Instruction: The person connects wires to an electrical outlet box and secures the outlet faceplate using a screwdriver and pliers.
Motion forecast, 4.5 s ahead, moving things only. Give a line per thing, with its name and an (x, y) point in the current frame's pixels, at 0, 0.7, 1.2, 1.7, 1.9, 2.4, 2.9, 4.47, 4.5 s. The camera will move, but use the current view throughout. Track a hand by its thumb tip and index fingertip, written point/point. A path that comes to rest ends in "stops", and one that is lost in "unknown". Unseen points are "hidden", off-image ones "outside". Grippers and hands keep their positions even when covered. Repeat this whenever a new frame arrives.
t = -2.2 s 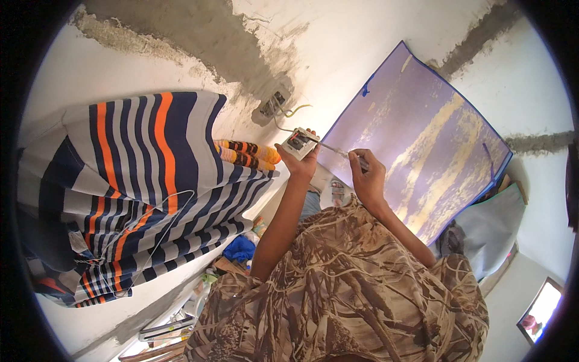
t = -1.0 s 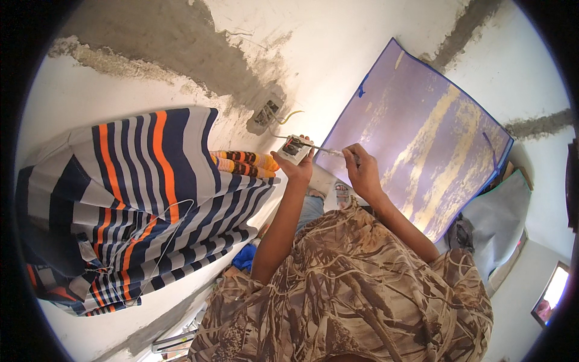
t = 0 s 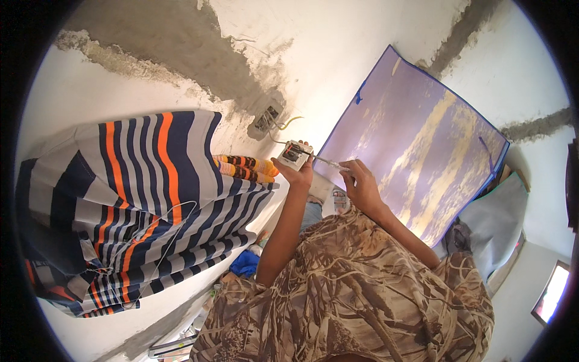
white electrical outlet module: (294, 155) (309, 182) (359, 195) (378, 200) (375, 198) (378, 212) (383, 211) (356, 201) (355, 201)
white square faceplate frame: (294, 156) (309, 184) (356, 191) (374, 197) (372, 197) (375, 210) (383, 207) (367, 200) (366, 200)
clear-handled screwdriver: (329, 163) (363, 177) (397, 183) (401, 204) (396, 204) (404, 203) (406, 205) (386, 185) (385, 184)
left hand: (269, 158)/(290, 142) (284, 176)/(306, 166) (340, 181)/(358, 179) (385, 221)/(388, 213) (417, 315)/(423, 307) (392, 224)/(400, 202) (391, 220)/(387, 193) (366, 206)/(352, 187) (365, 206)/(350, 187)
right hand: (344, 172)/(343, 167) (383, 187)/(379, 181) (375, 205)/(381, 206) (382, 213)/(382, 216) (378, 210)/(380, 215) (386, 217)/(391, 222) (395, 217)/(388, 216) (373, 198)/(369, 195) (372, 198)/(368, 195)

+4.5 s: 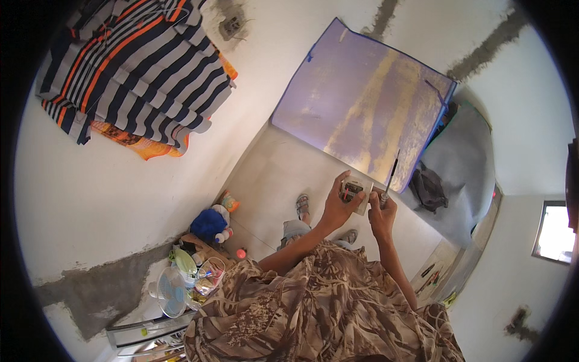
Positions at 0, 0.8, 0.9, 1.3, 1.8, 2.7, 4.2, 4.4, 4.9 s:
white electrical outlet module: (352, 192) (315, 174) (310, 165) (296, 162) (278, 190) (268, 210) (271, 221) stops
white square faceplate frame: (365, 195) (327, 173) (325, 166) (313, 157) (314, 178) (296, 197) stops
clear-handled screwdriver: (390, 180) (340, 163) (339, 152) (327, 147) (342, 168) (313, 181) (297, 191) stops
left hand: (363, 194)/(349, 172) (317, 167)/(308, 155) (313, 159)/(303, 147) (281, 160)/(292, 149) (263, 186)/(279, 178) (275, 203)/(262, 210) (346, 264)/(343, 261) (313, 294)/(312, 291) (319, 315)/(313, 315)
right hand: (372, 193)/(368, 193) (328, 164)/(329, 169) (327, 157)/(326, 163) (315, 145)/(314, 153) (317, 169)/(316, 175) (304, 186)/(306, 187) unknown

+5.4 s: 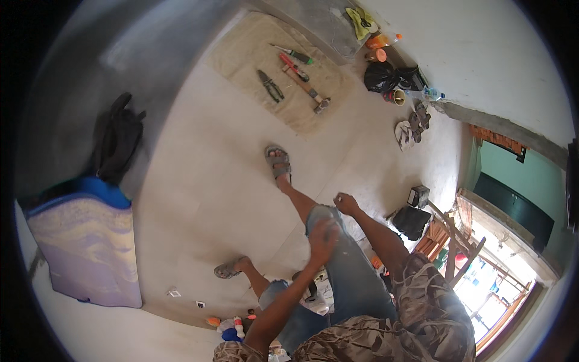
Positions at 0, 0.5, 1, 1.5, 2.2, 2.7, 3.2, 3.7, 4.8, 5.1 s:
black and green pliers: (270, 85) (270, 85) (272, 99) (298, 171) (346, 190) (289, 222) (218, 259) (155, 288) outside outside
left hand: (331, 230)/(327, 221) (347, 198)/(347, 194) (345, 197)/(347, 195) (335, 207)/(338, 205) (323, 250)/(315, 242) (264, 338)/(265, 332) unknown
right hand: (333, 200)/(336, 199) (289, 100)/(292, 97) (279, 104)/(286, 95) (303, 177)/(306, 170) (351, 209)/(352, 197) (254, 290)/(246, 274) (210, 315)/(205, 303) (164, 326)/(165, 323) outside outside

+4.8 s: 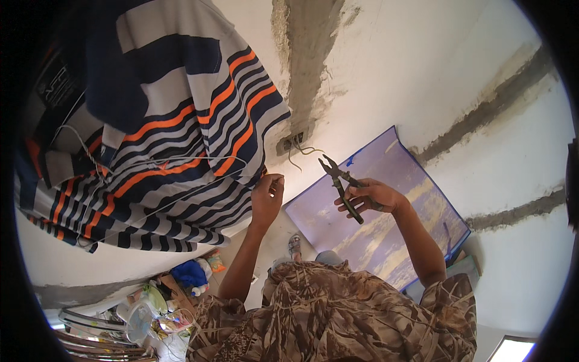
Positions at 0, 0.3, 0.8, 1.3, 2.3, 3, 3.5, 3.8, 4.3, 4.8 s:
black and green pliers: (340, 183) (335, 176) (334, 185) (339, 180) (328, 191) (330, 191) (349, 190) (333, 194) (327, 195) (289, 198)
bunch of electrical wires: (300, 152) (300, 152) (300, 152) (309, 153) (308, 155) (308, 156) (314, 149) (312, 150) (313, 150) (308, 151)
left hand: (282, 181)/(281, 179) (290, 175)/(289, 174) (289, 155)/(286, 152) (294, 148)/(295, 139) (290, 158)/(300, 145) (299, 154)/(303, 150) (309, 140)/(308, 136) (309, 138)/(307, 134) (310, 137)/(308, 134) (309, 133)/(306, 130)
right hand: (352, 189)/(346, 196) (344, 178)/(340, 187) (338, 189)/(336, 196) (345, 183)/(340, 190) (334, 198)/(327, 201) (336, 197)/(331, 203) (348, 201)/(349, 203) (336, 203)/(335, 205) (325, 201)/(323, 206) (287, 207)/(288, 213)

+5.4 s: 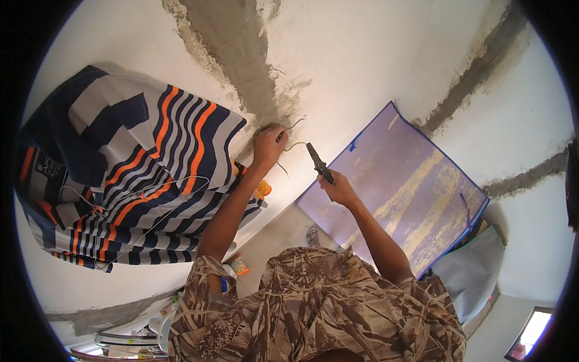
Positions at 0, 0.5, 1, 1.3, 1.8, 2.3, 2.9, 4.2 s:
black and green pliers: (321, 167) (308, 189) (329, 182) (316, 158) (328, 167) (352, 196) (311, 146) (311, 153)
bunch of electrical wires: (289, 148) (288, 157) (290, 155) (292, 153) (290, 156) (292, 160) (292, 153) (287, 159)
right hand: (319, 176)/(321, 176) (305, 194)/(307, 202) (326, 193)/(326, 193) (316, 170)/(314, 169) (322, 178)/(324, 174) (354, 202)/(352, 202) (311, 158)/(313, 151) (309, 164)/(311, 168)

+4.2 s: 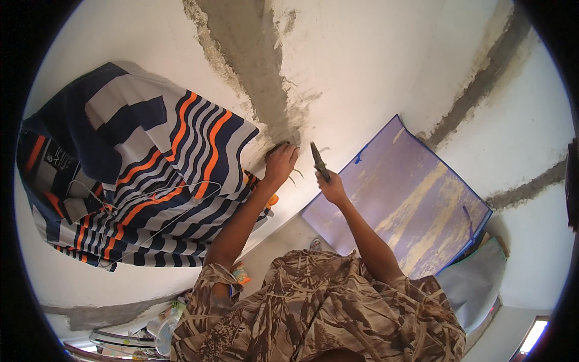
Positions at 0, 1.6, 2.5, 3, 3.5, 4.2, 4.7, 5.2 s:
black and green pliers: (319, 164) (308, 150) (302, 151) (301, 154) (302, 155) (377, 199) (311, 194) (330, 187)
left hand: (297, 151)/(296, 147) (308, 154)/(296, 146) (308, 157)/(291, 151) (307, 161)/(290, 152) (307, 162)/(291, 152) (279, 179)/(278, 177) (278, 166)/(277, 165) (278, 152)/(285, 156)
right hand: (317, 175)/(319, 179) (311, 158)/(316, 161) (304, 161)/(310, 165) (304, 164)/(310, 168) (304, 164)/(308, 169) (372, 202)/(370, 204) (313, 198)/(310, 201) (334, 195)/(335, 203)

